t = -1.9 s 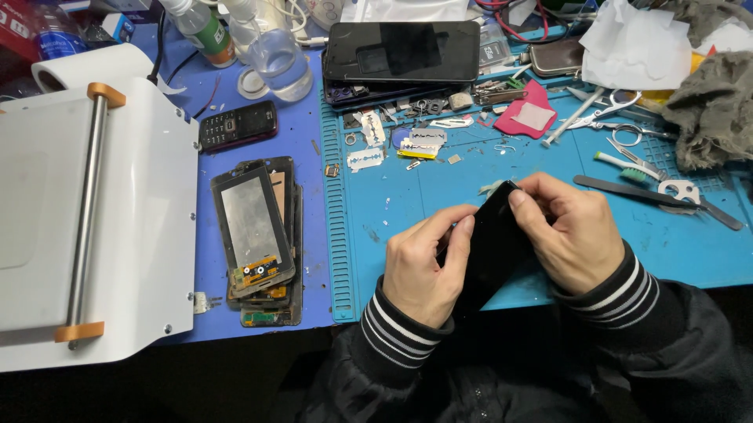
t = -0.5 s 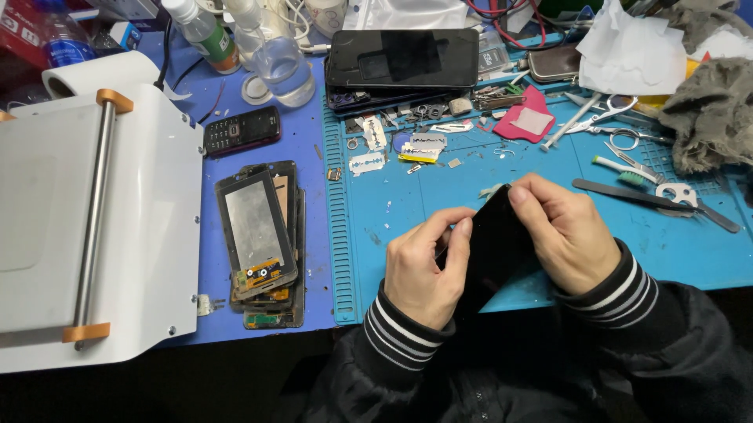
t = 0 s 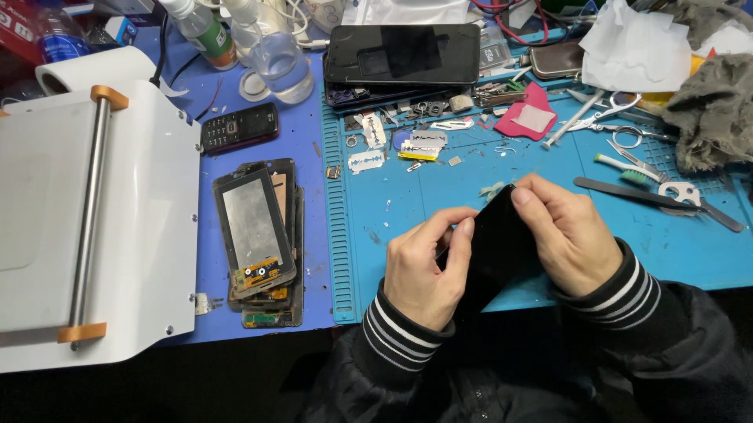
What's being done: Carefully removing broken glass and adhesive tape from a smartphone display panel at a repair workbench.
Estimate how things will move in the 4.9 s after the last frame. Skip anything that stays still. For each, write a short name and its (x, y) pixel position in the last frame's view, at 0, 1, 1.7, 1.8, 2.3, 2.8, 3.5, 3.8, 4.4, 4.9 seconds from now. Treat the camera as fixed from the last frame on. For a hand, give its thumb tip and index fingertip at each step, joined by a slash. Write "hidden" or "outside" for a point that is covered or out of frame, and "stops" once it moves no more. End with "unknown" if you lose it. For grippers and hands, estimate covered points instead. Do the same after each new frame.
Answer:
cracked black smartphone display panel: (497, 250) (493, 249) (496, 250) (488, 243) (492, 248) (492, 248) (493, 251) (493, 251) (482, 241) (487, 244)
left hand: (467, 223)/(478, 219) (466, 223)/(474, 219) (465, 222)/(476, 222) (457, 216)/(467, 212) (463, 221)/(471, 218) (467, 225)/(475, 217) (469, 219)/(478, 219) (471, 221)/(479, 218) (453, 213)/(461, 205) (459, 220)/(471, 213)
right hand: (519, 192)/(515, 217) (530, 204)/(513, 220) (536, 209)/(518, 227) (544, 185)/(519, 191) (520, 204)/(503, 219) (514, 202)/(510, 224) (530, 206)/(506, 220) (514, 194)/(526, 230) (527, 190)/(519, 196) (501, 200)/(501, 222)

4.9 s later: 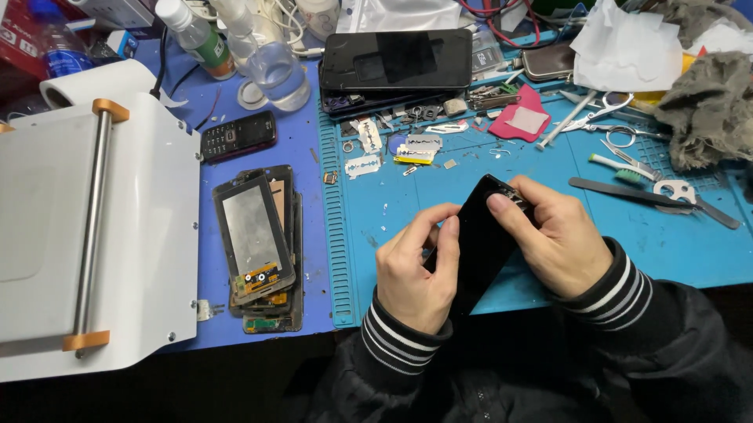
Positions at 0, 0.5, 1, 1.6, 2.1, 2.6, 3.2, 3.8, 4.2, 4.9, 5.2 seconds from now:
right hand: (495, 199)/(496, 221) (521, 190)/(534, 228) (529, 201)/(522, 229) (526, 186)/(531, 230) (518, 207)/(507, 222) (527, 213)/(504, 219) (516, 186)/(527, 229) (511, 195)/(529, 230) (508, 194)/(527, 230) (523, 203)/(502, 216) (527, 191)/(512, 192)

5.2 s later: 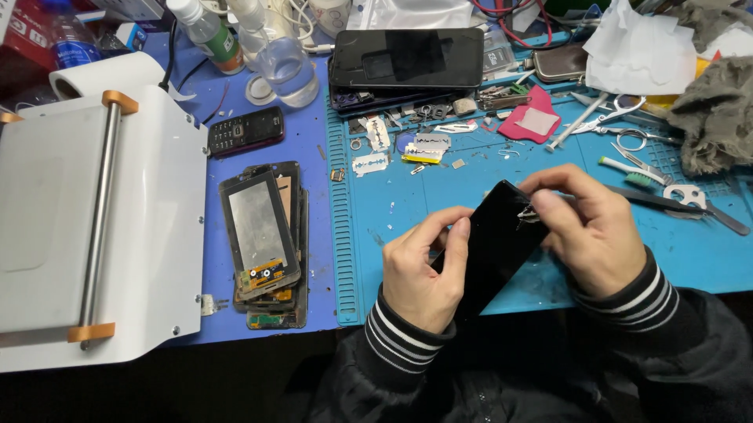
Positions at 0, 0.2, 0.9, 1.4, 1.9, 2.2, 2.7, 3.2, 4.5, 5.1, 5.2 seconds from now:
right hand: (537, 194)/(522, 194) (512, 210)/(516, 210) (528, 200)/(518, 212) (509, 207)/(536, 234) (547, 206)/(523, 229) (519, 212)/(516, 231) (517, 213)/(524, 235) (511, 214)/(531, 236) (528, 209)/(525, 235) (550, 203)/(521, 235) (509, 225)/(521, 233)

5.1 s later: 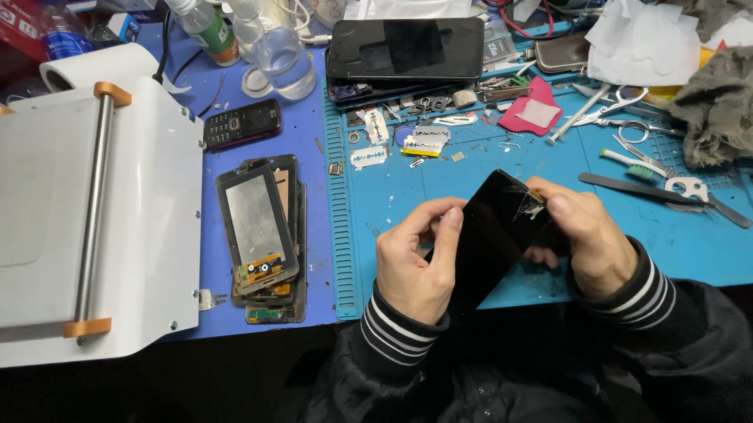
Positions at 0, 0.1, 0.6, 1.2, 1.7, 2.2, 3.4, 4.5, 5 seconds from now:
right hand: (549, 197)/(520, 229) (508, 219)/(520, 227) (550, 219)/(518, 224) (531, 202)/(523, 212) (511, 206)/(521, 216) (562, 174)/(527, 185) (514, 204)/(509, 211) (540, 191)/(516, 199) (510, 209)/(529, 214)

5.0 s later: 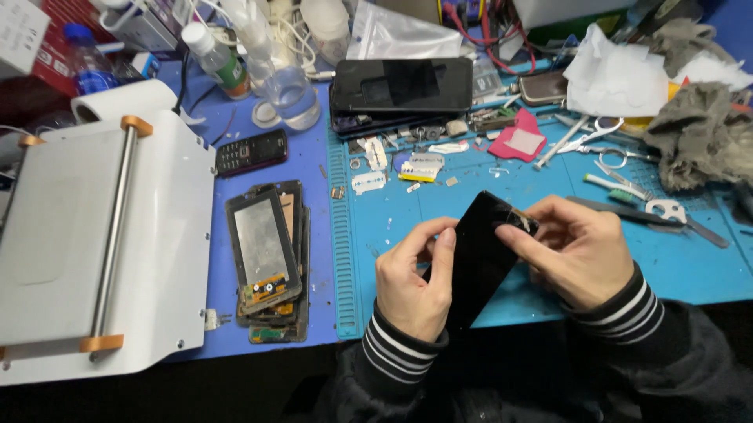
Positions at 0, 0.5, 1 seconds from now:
right hand: (502, 232)/(519, 237) (530, 211)/(512, 225) (558, 197)/(530, 186)

